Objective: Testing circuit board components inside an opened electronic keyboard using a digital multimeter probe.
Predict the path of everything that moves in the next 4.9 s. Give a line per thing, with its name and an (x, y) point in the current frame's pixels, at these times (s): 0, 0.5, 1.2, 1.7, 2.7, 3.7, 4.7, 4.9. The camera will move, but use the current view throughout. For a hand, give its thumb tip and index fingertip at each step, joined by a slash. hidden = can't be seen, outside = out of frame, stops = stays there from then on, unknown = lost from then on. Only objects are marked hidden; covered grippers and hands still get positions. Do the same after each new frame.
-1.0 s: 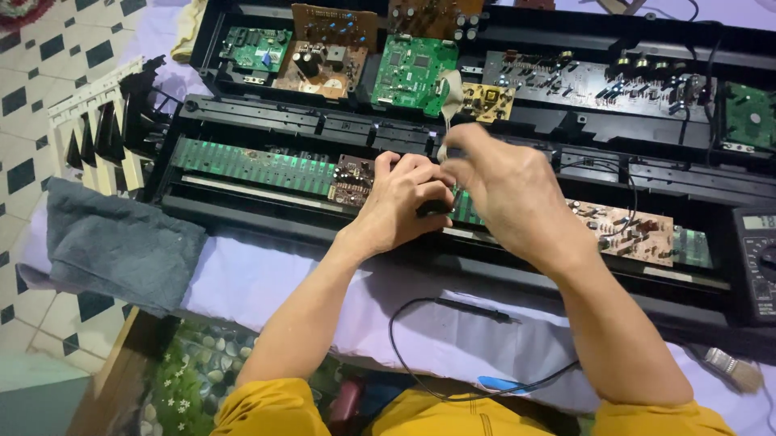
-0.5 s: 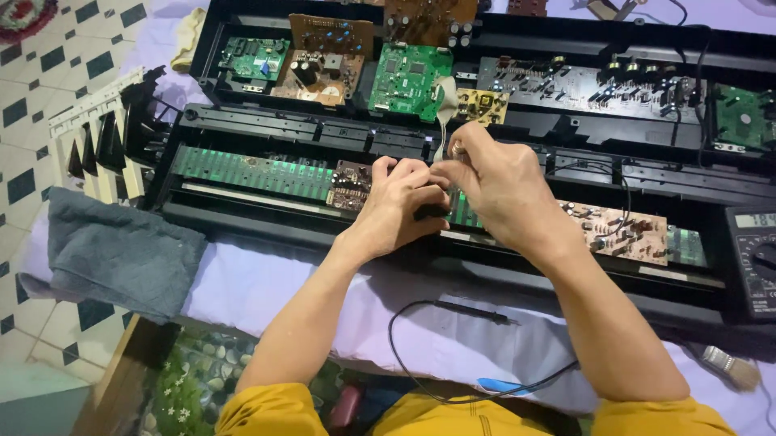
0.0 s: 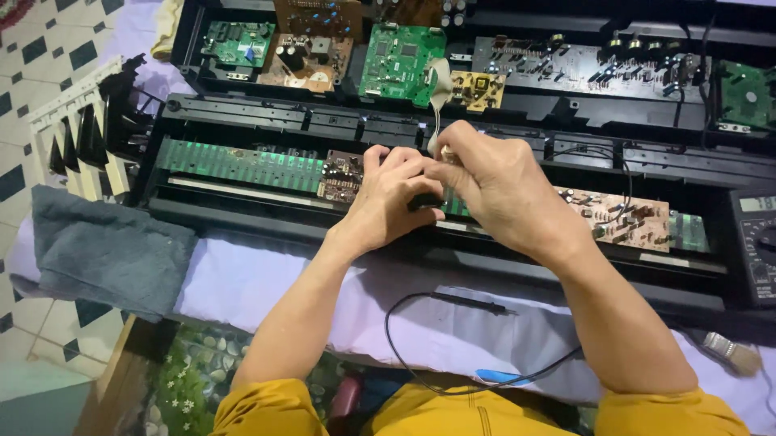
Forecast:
slim metal screwdriver: (446, 154) (448, 154) (450, 155) (485, 154) (462, 155) (572, 139) outside outside
left hand: (441, 216)/(438, 199) (436, 217)/(439, 181) (440, 218)/(437, 187) (442, 220)/(438, 190) (415, 222)/(415, 167) (429, 219)/(420, 166) (536, 231)/(550, 197) (536, 228)/(550, 196)
right hand: (430, 168)/(444, 158) (439, 184)/(439, 174) (439, 166)/(443, 155) (471, 157)/(476, 151) (456, 161)/(450, 155) (572, 128)/(574, 130) outside outside

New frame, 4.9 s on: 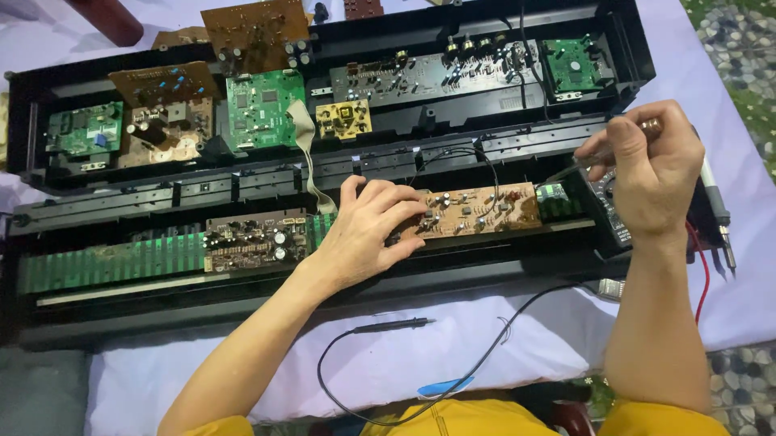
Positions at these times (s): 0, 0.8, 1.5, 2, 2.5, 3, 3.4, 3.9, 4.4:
slim metal screwdriver: (599, 154) (545, 176) (547, 171) (543, 178) (542, 178) (553, 158) (565, 148) (574, 146) (579, 151)
right hand: (618, 113)/(619, 129) (582, 104)/(596, 153) (604, 78)/(577, 132) (606, 88)/(578, 152) (569, 99)/(550, 154) (560, 141)/(537, 135) (565, 125)/(572, 92) (581, 120)/(603, 102) (585, 122)/(592, 120)

